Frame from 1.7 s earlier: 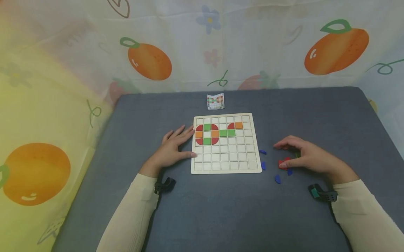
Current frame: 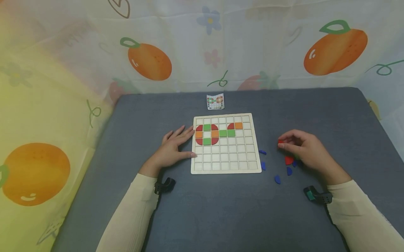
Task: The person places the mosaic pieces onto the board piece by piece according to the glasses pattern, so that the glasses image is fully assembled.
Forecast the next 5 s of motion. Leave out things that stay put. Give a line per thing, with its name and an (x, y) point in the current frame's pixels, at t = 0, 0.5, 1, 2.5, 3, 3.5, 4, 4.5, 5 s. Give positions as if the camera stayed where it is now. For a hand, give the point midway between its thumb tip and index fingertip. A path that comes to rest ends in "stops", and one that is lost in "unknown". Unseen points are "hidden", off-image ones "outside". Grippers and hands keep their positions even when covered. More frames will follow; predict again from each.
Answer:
red quarter-circle mosaic piece: (280, 143) (276, 139) (264, 131) (247, 125) stops
right hand: (275, 143) (270, 138) (260, 129) (243, 120) (244, 118) (251, 114) (274, 121) (295, 131) (291, 151)

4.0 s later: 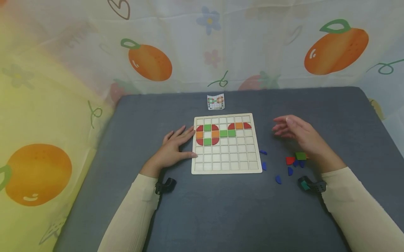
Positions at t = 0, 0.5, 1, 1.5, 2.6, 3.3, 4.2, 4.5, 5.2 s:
green square mosaic piece: (301, 156) (301, 156) (301, 156) (302, 158) (300, 143) (289, 137) (263, 129) (256, 128) (248, 132)
right hand: (274, 121) (296, 131) (292, 151) (294, 159) (290, 143) (284, 137) (260, 129) (252, 129) (246, 132)

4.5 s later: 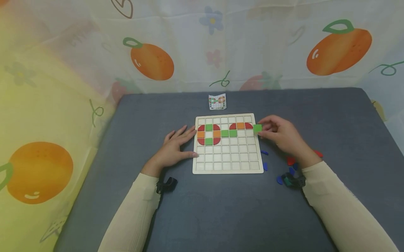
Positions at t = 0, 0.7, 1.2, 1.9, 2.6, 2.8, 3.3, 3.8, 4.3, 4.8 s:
green square mosaic piece: (258, 128) (249, 132) stops
orange square mosaic piece: (316, 161) (316, 161) (316, 161) (316, 161) (316, 161) (316, 161) (316, 161) (314, 158) (311, 157) (304, 151)
right hand: (254, 129) (247, 132) (247, 127) (266, 115) (294, 125) (302, 127) (305, 148) (305, 158) (301, 155) (297, 150)

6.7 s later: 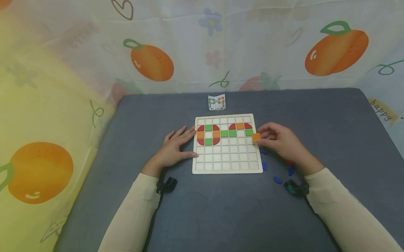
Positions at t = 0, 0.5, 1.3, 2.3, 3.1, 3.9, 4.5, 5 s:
orange square mosaic piece: (256, 138) (246, 139) (242, 140) stops
red quarter-circle mosaic piece: (289, 163) (289, 163) (289, 163) (289, 163) (289, 163) (287, 155) (285, 144) (274, 142)
right hand: (253, 137) (243, 138) (237, 138) (277, 122) (282, 150) (280, 157) (279, 144) (271, 142)

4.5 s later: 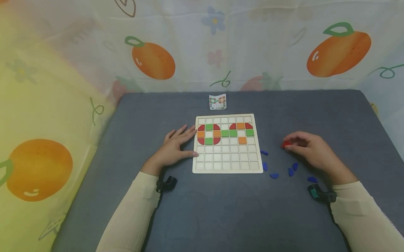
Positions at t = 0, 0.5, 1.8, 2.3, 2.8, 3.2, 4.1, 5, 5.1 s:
red quarter-circle mosaic piece: (286, 145) (275, 143) (233, 140) stops
right hand: (280, 144) (271, 143) (232, 142) (231, 143) (232, 141) (232, 138) (256, 120) (308, 127) (312, 129)

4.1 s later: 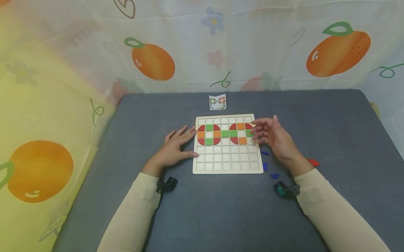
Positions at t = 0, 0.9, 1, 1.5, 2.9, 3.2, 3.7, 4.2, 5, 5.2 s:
red quarter-circle mosaic piece: (314, 163) (314, 163) (314, 163) (314, 163) (313, 152) (310, 149) (299, 151) (290, 149) (269, 141) (261, 139)
right hand: (256, 120) (308, 127) (312, 128) (311, 144) (305, 153) (305, 150) (297, 151) (288, 148) (266, 140) (259, 137)

